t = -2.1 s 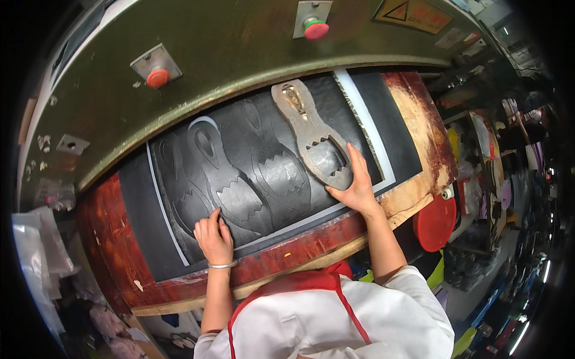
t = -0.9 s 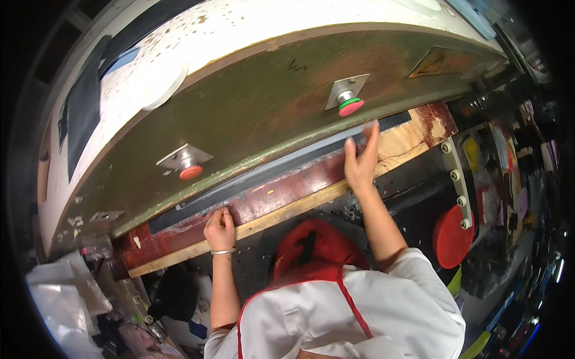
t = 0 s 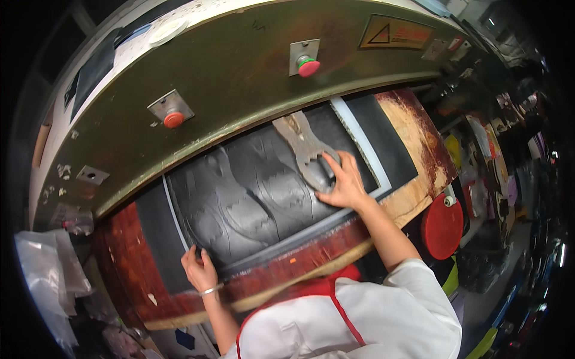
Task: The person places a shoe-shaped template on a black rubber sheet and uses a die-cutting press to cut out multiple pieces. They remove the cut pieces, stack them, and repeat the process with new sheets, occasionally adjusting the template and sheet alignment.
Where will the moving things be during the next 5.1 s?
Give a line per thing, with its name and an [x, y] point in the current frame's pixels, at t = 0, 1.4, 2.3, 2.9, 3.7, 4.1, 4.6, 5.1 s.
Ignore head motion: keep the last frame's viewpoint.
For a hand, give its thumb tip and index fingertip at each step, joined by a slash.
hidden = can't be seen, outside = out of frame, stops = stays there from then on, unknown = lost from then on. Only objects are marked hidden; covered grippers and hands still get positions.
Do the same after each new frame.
shoe-shaped metal cutting die: [308, 151] [412, 162] stops
black rubber sheet: [265, 184] [281, 201] [289, 194] [277, 181] [275, 191] [274, 191] [277, 194] [273, 197]
stack of black shoe-shaped cut pieces: hidden [323, 201] [322, 198] [324, 196] [281, 211] [279, 210] [288, 221] [154, 129]
left hand: [203, 250]/[193, 246] [297, 246]/[296, 231] [340, 238]/[350, 215] [331, 228]/[352, 209] [301, 261]/[316, 229] [303, 254]/[308, 218] [314, 250]/[313, 232] [69, 144]/[98, 152]
right hand: [319, 190]/[323, 151] [379, 223]/[389, 217] [359, 234]/[344, 228] [352, 234]/[339, 230] [330, 252]/[320, 242] [331, 239]/[311, 234] [332, 241]/[321, 236] [335, 241]/[321, 241]

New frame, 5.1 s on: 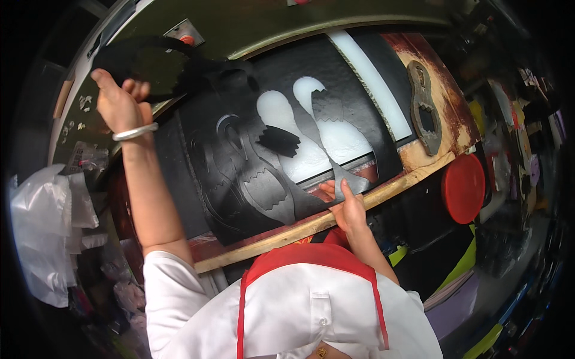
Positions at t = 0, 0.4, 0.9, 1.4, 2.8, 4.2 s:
black rubber sheet: [283, 135] [275, 134] [272, 135] [268, 135] [263, 131] [263, 131]
stack of black shoe-shaped cut pieces: [171, 70] [249, 171] [146, 113] [216, 186] [172, 216] [170, 218]
bunch of jagged black rubber scraps: [279, 141] [279, 141] [279, 141] [279, 141] [293, 146] [300, 135]
left hand: [98, 76]/[121, 84] [274, 214]/[278, 193] [95, 133]/[113, 151] [240, 232]/[238, 209] [204, 251]/[194, 235] [298, 141]/[291, 136]
right hand: [344, 180]/[329, 180] [301, 207]/[293, 199] [307, 199]/[292, 199] [260, 226]/[254, 228] [301, 132]/[303, 125] [307, 113]/[307, 106]

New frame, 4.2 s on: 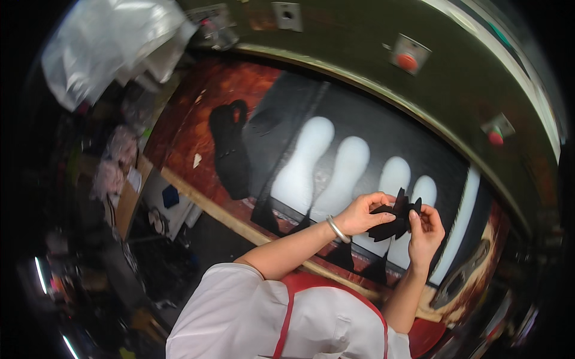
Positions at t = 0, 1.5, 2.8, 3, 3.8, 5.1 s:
black rubber sheet: [373, 175] [387, 169] [377, 175] [377, 175] [361, 170] [367, 195]
bunch of jagged black rubber scraps: [394, 218] [276, 139] [279, 149] [394, 214] [433, 355] hidden
left hand: [387, 218]/[386, 209] [277, 134]/[266, 125] [270, 148]/[276, 137] [318, 159]/[326, 150] [270, 179]/[266, 160] [307, 141]/[300, 130]
right hand: [413, 211]/[418, 206] [311, 108]/[316, 110] [281, 171]/[285, 164] [379, 221]/[380, 214] [408, 264]/[417, 263] [440, 291]/[465, 283]

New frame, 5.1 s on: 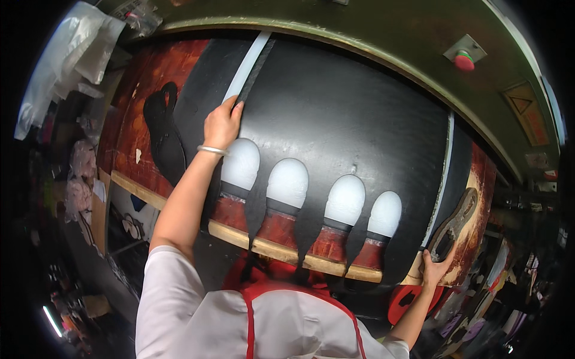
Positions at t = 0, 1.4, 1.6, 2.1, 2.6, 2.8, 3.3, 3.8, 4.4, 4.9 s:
shoe-shaped metal cutting die: [454, 224] [295, 83] [295, 83] [298, 79] [302, 74] [301, 75] [306, 66] [294, 73] [280, 82] [295, 96]
black rubber sheet: [328, 157] [349, 128] [352, 124] [350, 120] [350, 122] [352, 121] [353, 113] [350, 109] [341, 131] [343, 139]
red wooden sliding press table: [310, 162] [309, 144] [315, 141] [314, 127] [300, 127] [300, 124] [312, 115] [312, 112] [307, 130] [293, 138]
left hand: [240, 108]/[232, 98] [240, 87]/[241, 82] [249, 100]/[245, 105] [259, 73]/[255, 83] [253, 96]/[250, 103] [251, 103]/[248, 110] [255, 85]/[253, 90] [255, 81]/[252, 88] [237, 152]/[228, 152] [231, 199]/[223, 200]
right hand: [428, 252]/[456, 241] [369, 102]/[400, 94] [459, 102]/[479, 112] [400, 89]/[407, 90] [298, 83]/[318, 69] [297, 98]/[316, 81] [459, 72]/[488, 95] [398, 139]/[405, 138] [275, 123]/[303, 82] [288, 159]/[322, 117]

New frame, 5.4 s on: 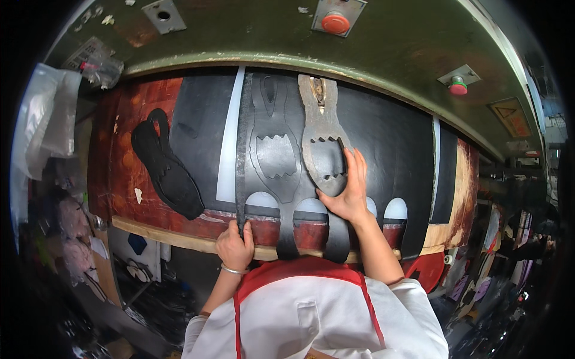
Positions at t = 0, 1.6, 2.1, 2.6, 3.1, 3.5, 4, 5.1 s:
shoe-shaped metal cutting die: [323, 135] [323, 117] [348, 141] [366, 139] [378, 103] [378, 103] [378, 103] [413, 148]
black rubber sheet: [337, 153] [343, 146] [335, 160] [333, 157] [330, 127] [328, 114] [331, 123] [334, 159]
red wooden sliding press table: [305, 166] [325, 161] [314, 171] [314, 171] [327, 144] [330, 132] [334, 138] [330, 169]
left hand: [248, 222]/[240, 226] [237, 179]/[229, 182] [240, 237]/[231, 232] [241, 222]/[231, 219] [241, 143]/[229, 144] [240, 110]/[231, 114] [237, 132]/[235, 141] [235, 223]/[231, 221]
right hand: [323, 188]/[347, 147] [325, 157]/[358, 118] [357, 207]/[379, 168] [362, 189]/[391, 159] [443, 74]/[474, 86] [424, 105]/[460, 107] [428, 161]/[428, 166] [401, 196]/[429, 182]

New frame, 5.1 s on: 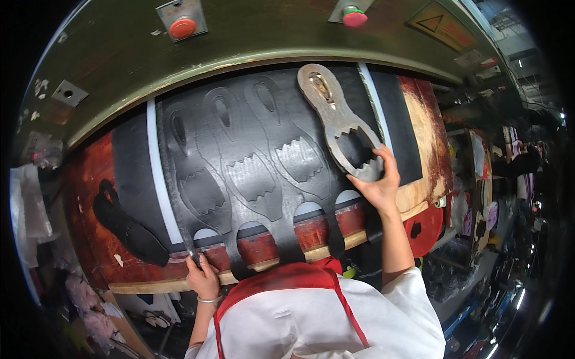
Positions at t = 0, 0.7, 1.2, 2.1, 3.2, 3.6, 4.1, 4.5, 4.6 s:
shoe-shaped metal cutting die: [341, 123] [353, 156] [354, 160] [356, 167] [423, 189] [426, 197] stops
black rubber sheet: [270, 162] [274, 184] [267, 198] [275, 177] [376, 254] [398, 229] [364, 221] [386, 245] [374, 239]
red wooden sliding press table: [265, 175] [279, 205] [284, 214] [225, 194] [312, 197] stops
black shoe-shaped cut piece: hidden hidden hidden hidden [345, 197] [345, 197] [344, 202] [356, 200] [337, 178]
left hand: [201, 256]/[199, 255] [196, 249]/[194, 250] [192, 241]/[184, 239] [202, 241]/[189, 232] outside [350, 255]/[366, 220] [348, 251]/[364, 221] [349, 216]/[368, 209] [339, 183]/[339, 171]
right hand: [352, 174]/[377, 150] [386, 132]/[422, 112] [376, 161]/[421, 139] [361, 187]/[386, 165] [398, 215]/[418, 200] [394, 230]/[381, 222] [374, 242]/[368, 238] [376, 241]/[380, 235] [364, 245]/[368, 239]

